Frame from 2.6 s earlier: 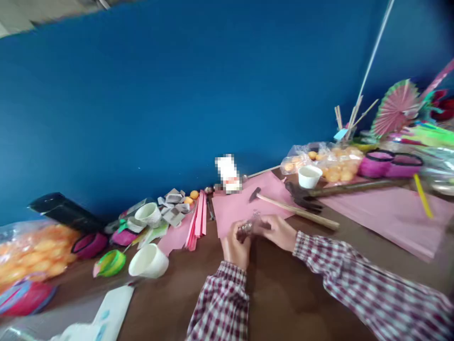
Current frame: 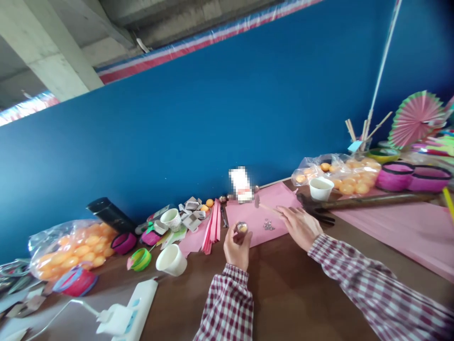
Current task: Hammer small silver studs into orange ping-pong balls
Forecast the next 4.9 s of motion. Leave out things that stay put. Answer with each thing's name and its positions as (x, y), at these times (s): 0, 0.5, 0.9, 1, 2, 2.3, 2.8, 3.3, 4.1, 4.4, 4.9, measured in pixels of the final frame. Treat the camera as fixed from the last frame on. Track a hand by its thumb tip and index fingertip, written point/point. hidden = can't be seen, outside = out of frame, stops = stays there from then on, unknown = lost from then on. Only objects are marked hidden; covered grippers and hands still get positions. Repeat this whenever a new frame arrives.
small wooden-handled hammer: (277, 211) (265, 228) (266, 227) (266, 222) (265, 229) (267, 223) (263, 227) stops
left hand: (250, 232)/(239, 222) (245, 234)/(239, 224) (245, 235)/(238, 224) (245, 235)/(237, 222) (246, 236)/(237, 224) (246, 232)/(235, 223) (245, 230)/(245, 232) (244, 229)/(244, 230) (246, 233)/(237, 222) stops
right hand: (284, 217)/(277, 208) (275, 230)/(264, 220) (275, 230)/(265, 219) (276, 228)/(265, 217) (275, 232)/(262, 222) (276, 227)/(268, 218) stops

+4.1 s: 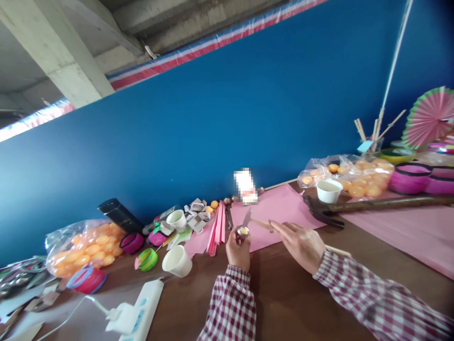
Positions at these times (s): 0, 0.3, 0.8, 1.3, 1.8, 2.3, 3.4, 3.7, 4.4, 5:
left hand: (251, 235)/(241, 225) (251, 235)/(242, 225) (253, 237)/(243, 226) (251, 236)/(242, 225) (250, 234)/(245, 226) (250, 233)/(246, 229) (240, 230)/(241, 227) stops

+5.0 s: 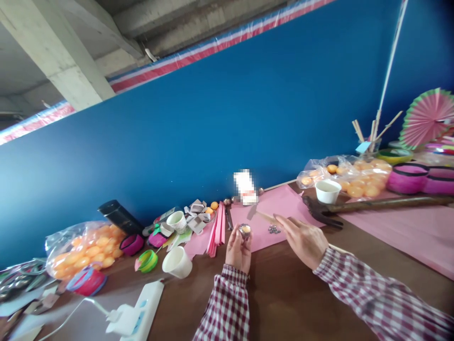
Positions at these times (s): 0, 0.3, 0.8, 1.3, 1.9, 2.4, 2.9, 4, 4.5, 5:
small wooden-handled hammer: (275, 221) (273, 223) (272, 227) (274, 224) (269, 231) (271, 224) (271, 225) (288, 214) (299, 218) (310, 224)
silver-studded orange ping-pong ball: (245, 230) (245, 231) (246, 232) (245, 231) (243, 231) (243, 230) (241, 230) (245, 231) (249, 234) (252, 235)
left hand: (240, 232)/(237, 225) (243, 233)/(238, 224) (244, 232)/(241, 224) (244, 232)/(236, 223) (247, 232)/(239, 225) (245, 232)/(241, 227) (239, 230)/(241, 228) (241, 231)/(244, 229) (246, 233)/(245, 229) (251, 235)/(248, 226)
right hand: (282, 227)/(275, 216) (283, 229)/(274, 217) (281, 231)/(272, 220) (282, 228)/(274, 218) (278, 234)/(269, 223) (280, 230)/(272, 218) (279, 232)/(272, 219) (293, 218)/(282, 208) (297, 217)/(289, 213) (276, 230)/(276, 233)

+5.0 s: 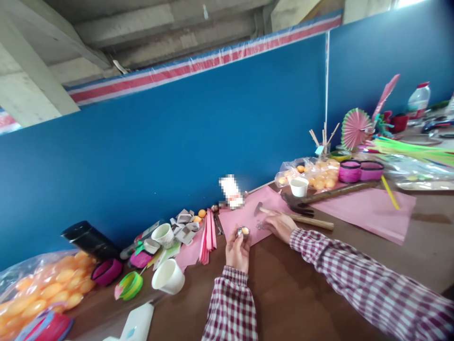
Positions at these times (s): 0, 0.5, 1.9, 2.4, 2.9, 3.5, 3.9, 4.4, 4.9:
silver-studded orange ping-pong ball: (243, 233) (246, 233) (250, 232) stops
left hand: (242, 233)/(238, 226) (246, 233)/(241, 226) (249, 232)/(245, 226) (249, 232)/(245, 226) (249, 233)/(245, 227) (251, 232)/(246, 226) (253, 234)/(248, 226) stops

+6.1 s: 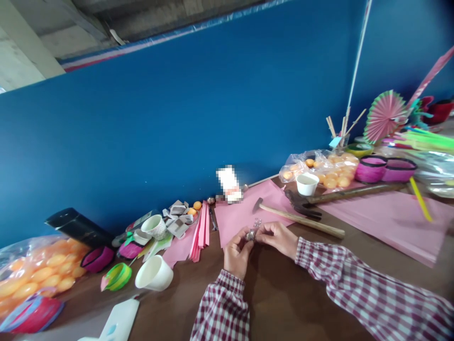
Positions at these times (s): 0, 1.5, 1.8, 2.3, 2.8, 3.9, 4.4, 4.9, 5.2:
small wooden-handled hammer: (292, 218) (292, 218) (292, 218) (292, 218) (292, 218) (292, 218) (292, 218) (285, 214) (280, 212)
silver-studded orange ping-pong ball: (250, 236) (251, 236) (251, 236) (250, 235) (251, 235) (250, 237) (250, 236) (238, 235) (237, 235)
left hand: (253, 241)/(249, 228) (253, 241)/(249, 228) (253, 241)/(249, 228) (252, 241)/(250, 229) (252, 242)/(249, 229) (240, 233)/(246, 228) (243, 233)/(243, 227) (247, 239)/(236, 226) (246, 240)/(235, 226)
right hand: (256, 237)/(258, 239) (257, 235)/(253, 230) (256, 236)/(249, 230) (256, 237)/(249, 232) (256, 233)/(250, 229) stops

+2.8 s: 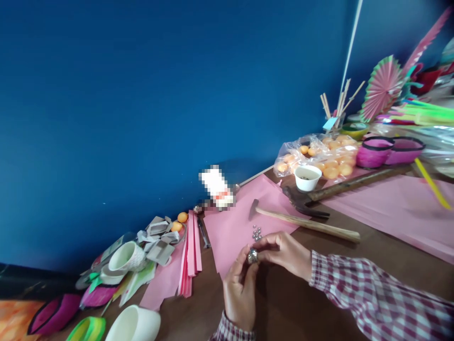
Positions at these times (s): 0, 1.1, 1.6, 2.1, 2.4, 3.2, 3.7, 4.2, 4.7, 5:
small wooden-handled hammer: (297, 222) (297, 222) (297, 222) (287, 218) (281, 216) (269, 228) (267, 232) (265, 235) (260, 241) (262, 239)
silver-studded orange ping-pong ball: (253, 256) (252, 263) (251, 262) (236, 261) (235, 259) (233, 258) stops
left hand: (254, 265)/(248, 246) (239, 262)/(244, 249) (243, 262)/(241, 248) (248, 267)/(232, 248) (247, 266)/(231, 246) (243, 261)/(231, 248) (239, 259)/(225, 244) stops
right hand: (258, 256)/(250, 247) (259, 262)/(250, 253) (260, 272)/(247, 251) unknown

